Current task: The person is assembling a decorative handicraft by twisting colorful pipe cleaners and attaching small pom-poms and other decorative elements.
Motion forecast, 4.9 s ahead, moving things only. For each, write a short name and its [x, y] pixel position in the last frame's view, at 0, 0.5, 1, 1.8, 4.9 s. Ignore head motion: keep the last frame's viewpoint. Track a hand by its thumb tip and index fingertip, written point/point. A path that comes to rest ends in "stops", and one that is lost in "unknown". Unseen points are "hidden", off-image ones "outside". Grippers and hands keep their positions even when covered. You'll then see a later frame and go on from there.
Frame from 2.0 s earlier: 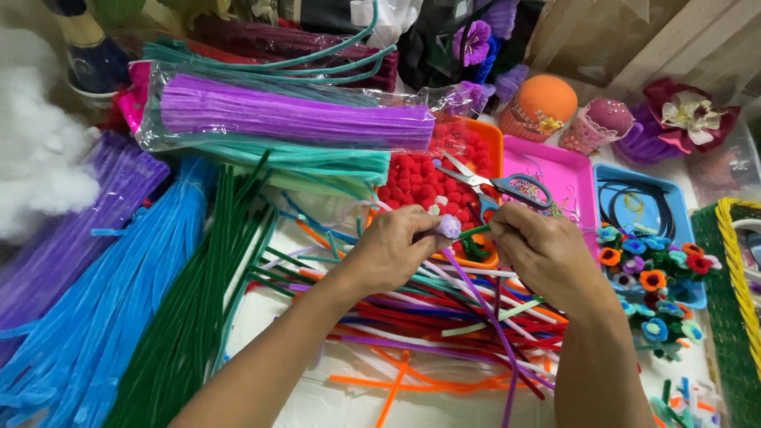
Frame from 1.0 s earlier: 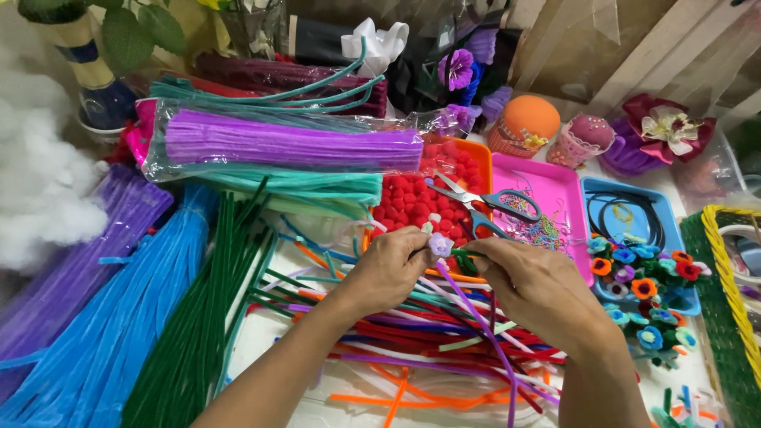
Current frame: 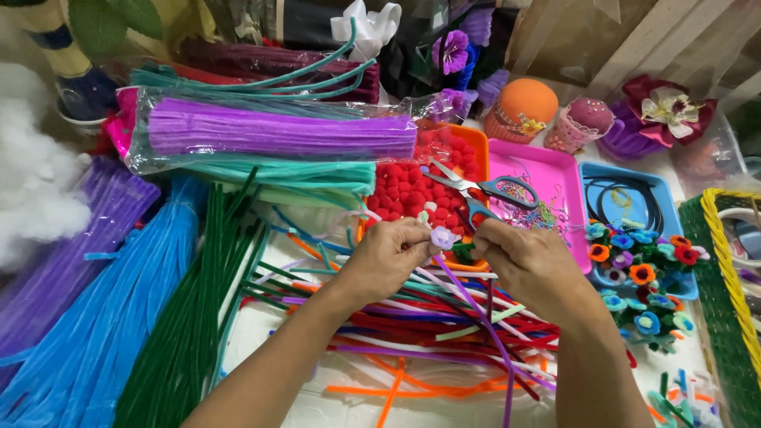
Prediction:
small lavender pipe-cleaner flower: [442, 238] [445, 235] [435, 225] [424, 211] [443, 230]
dark green pipe cleaner: [471, 245] [469, 236] [456, 236] [455, 245] [591, 247]
left hand: [439, 247]/[447, 245] [445, 246]/[451, 232] [426, 238]/[433, 245] [419, 225]/[431, 219] [437, 239]/[443, 239]
right hand: [476, 248]/[485, 256] [480, 233]/[473, 253] [469, 241]/[462, 244] [474, 253]/[478, 260] outside/[639, 420]

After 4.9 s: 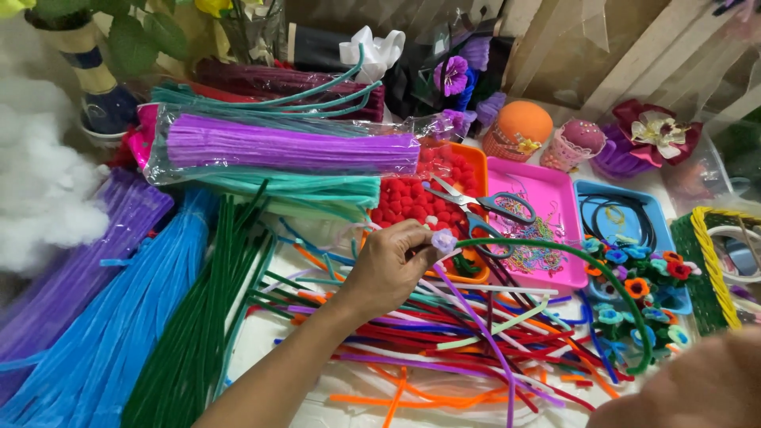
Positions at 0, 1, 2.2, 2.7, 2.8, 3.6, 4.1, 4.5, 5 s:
small lavender pipe-cleaner flower: [444, 241] [440, 232] [437, 237] [435, 237] [434, 236] [454, 250] [439, 242] [461, 277] [436, 235]
dark green pipe cleaner: [583, 256] [459, 242] [445, 253] [440, 253] [439, 252] [446, 252] [434, 252] [466, 270] [434, 254]
left hand: [438, 250]/[443, 250] [442, 248]/[449, 242] [421, 246]/[431, 256] [420, 243]/[434, 241] [420, 244]/[430, 241] [442, 256]/[447, 258] [424, 245]/[426, 245] [460, 283]/[457, 284] [426, 240]/[424, 236]
right hand: outside/[632, 420] [475, 249]/[472, 253] [455, 261]/[459, 270] [449, 269]/[455, 272] [448, 270]/[456, 277] [450, 248]/[447, 264] [442, 276]/[445, 279] [461, 258]/[483, 271] [445, 278]/[448, 285]

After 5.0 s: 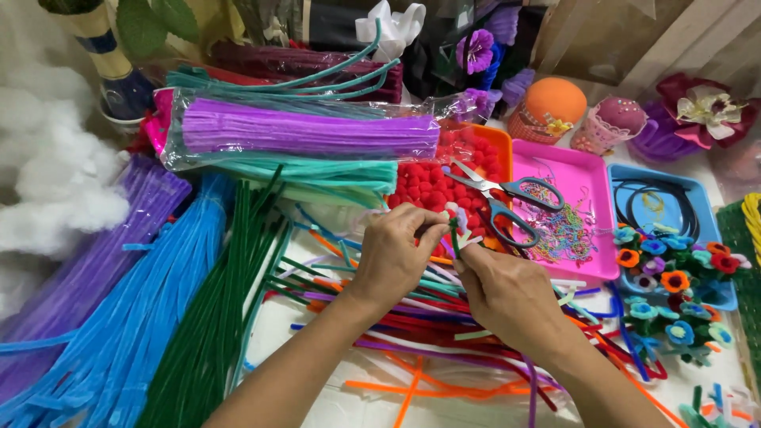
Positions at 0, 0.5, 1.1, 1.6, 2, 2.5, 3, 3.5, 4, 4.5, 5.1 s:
small lavender pipe-cleaner flower: [458, 221] [463, 248] [478, 229] [476, 245] [474, 256] [468, 258] [474, 250] [474, 244] [462, 255] [454, 249] [451, 239]
dark green pipe cleaner: [455, 241] [461, 239] [469, 237] [474, 241] [479, 246] [485, 251] [482, 254] [480, 257] [496, 292] [471, 281] [511, 283]
left hand: [447, 227]/[445, 222] [455, 247]/[464, 250] [460, 235]/[465, 225] [466, 249]/[481, 237] [472, 263]/[477, 254] [473, 276]/[477, 250] [465, 256]/[471, 253] [470, 257]/[474, 255] [452, 267]/[453, 267] [448, 264]/[452, 259] [446, 253]/[449, 244]
right hand: [467, 267]/[470, 273] [471, 264]/[489, 273] [474, 266]/[461, 258] [483, 267]/[468, 272] [488, 272]/[478, 286] [478, 281]/[477, 289] [477, 280]/[491, 294] [485, 275]/[497, 292] [521, 242]/[522, 243] [480, 268]/[490, 273] [519, 246]/[506, 245]

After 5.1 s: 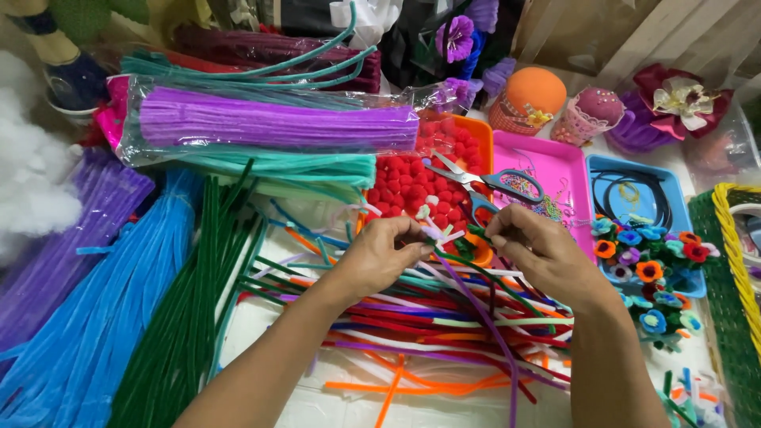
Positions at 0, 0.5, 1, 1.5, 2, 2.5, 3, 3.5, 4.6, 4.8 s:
small lavender pipe-cleaner flower: [433, 235] [441, 238] [445, 239] [443, 228] [446, 229] [450, 224] [440, 215] [433, 210] [454, 218] [453, 215]
dark green pipe cleaner: [493, 279] [445, 259] [451, 256] [453, 239] [443, 246] [452, 237] [439, 228] [429, 229] [446, 232] [447, 231]
left hand: [428, 249]/[431, 241] [436, 253]/[442, 249] [448, 256]/[449, 250] [445, 239]/[443, 231] [444, 238]/[443, 231] [445, 247]/[443, 229] [426, 227]/[433, 219] [419, 219]/[421, 215] [437, 229]/[438, 220] [430, 224]/[437, 215]
right hand: [501, 242]/[488, 241] [463, 264]/[455, 257] [464, 251]/[461, 233] [452, 250]/[439, 240] [457, 244]/[446, 244] [454, 240]/[450, 237] [447, 239]/[442, 241] [447, 259]/[442, 263] [454, 256]/[446, 265] [457, 256]/[458, 262]

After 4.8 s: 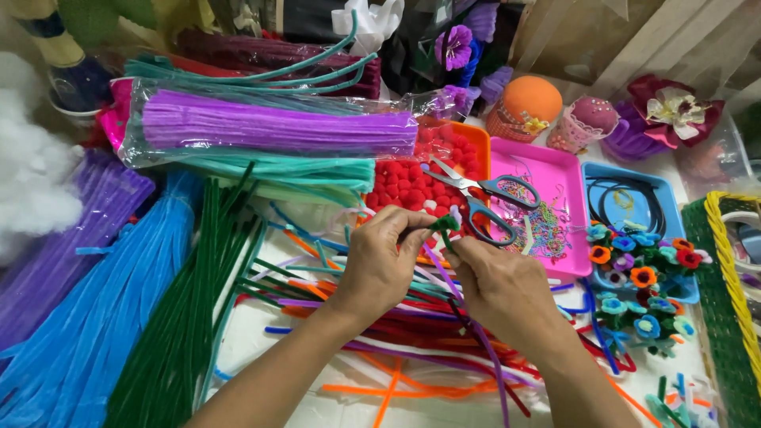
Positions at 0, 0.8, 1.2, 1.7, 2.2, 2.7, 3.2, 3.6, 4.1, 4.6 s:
small lavender pipe-cleaner flower: [452, 219] [477, 276] [463, 224] [478, 313] [456, 249] [484, 285] [462, 226] [452, 213] [446, 206] [440, 210]
dark green pipe cleaner: [446, 234] [470, 259] [451, 224] [460, 294] [440, 256] [465, 270] [446, 231] [455, 199] [435, 211] [441, 230]
left hand: [429, 227]/[436, 219] [460, 270]/[456, 269] [437, 226]/[436, 221] [451, 292]/[450, 296] [426, 251]/[426, 251] [449, 273]/[454, 273] [438, 240]/[441, 219] [446, 221]/[448, 213] [452, 229]/[444, 218] [441, 221]/[444, 217]
right hand: [456, 259]/[456, 265] [471, 244]/[496, 257] [459, 259]/[466, 261] [479, 275]/[462, 278] [442, 284]/[449, 288] [465, 242]/[445, 258] [457, 245]/[444, 263] [456, 228]/[444, 245] [447, 238]/[439, 254] [448, 240]/[442, 257]

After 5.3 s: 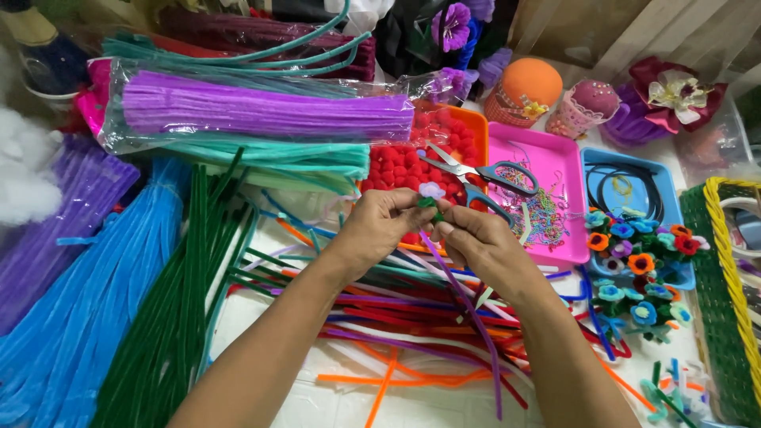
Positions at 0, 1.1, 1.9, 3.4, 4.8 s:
small lavender pipe-cleaner flower: [430, 193] [432, 202] [436, 194] [428, 196] [453, 221]
dark green pipe cleaner: [430, 207] [420, 192] [430, 205] [420, 184] [437, 219]
left hand: [439, 210]/[445, 210] [435, 218]/[433, 213] [438, 217]/[436, 209] [439, 220]/[432, 212] [445, 236]/[442, 234]
right hand: [440, 228]/[437, 247] [432, 234]/[430, 259] [435, 234]/[433, 258] [433, 235]/[426, 251] [443, 237]/[442, 196]

